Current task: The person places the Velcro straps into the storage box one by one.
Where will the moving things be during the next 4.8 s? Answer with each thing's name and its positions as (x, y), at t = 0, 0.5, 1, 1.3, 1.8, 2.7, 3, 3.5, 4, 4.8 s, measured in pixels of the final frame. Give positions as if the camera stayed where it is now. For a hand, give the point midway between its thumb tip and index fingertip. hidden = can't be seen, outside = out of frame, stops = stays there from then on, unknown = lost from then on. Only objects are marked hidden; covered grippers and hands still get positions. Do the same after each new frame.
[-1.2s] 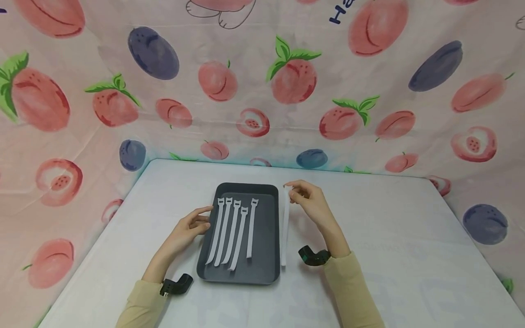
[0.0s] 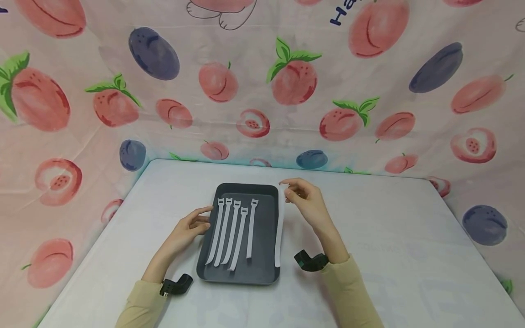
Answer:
white Velcro strap: (280, 227) (270, 229) (265, 232) (262, 234) stops
right hand: (283, 186) (276, 190) (271, 195) (268, 198) (267, 200) stops

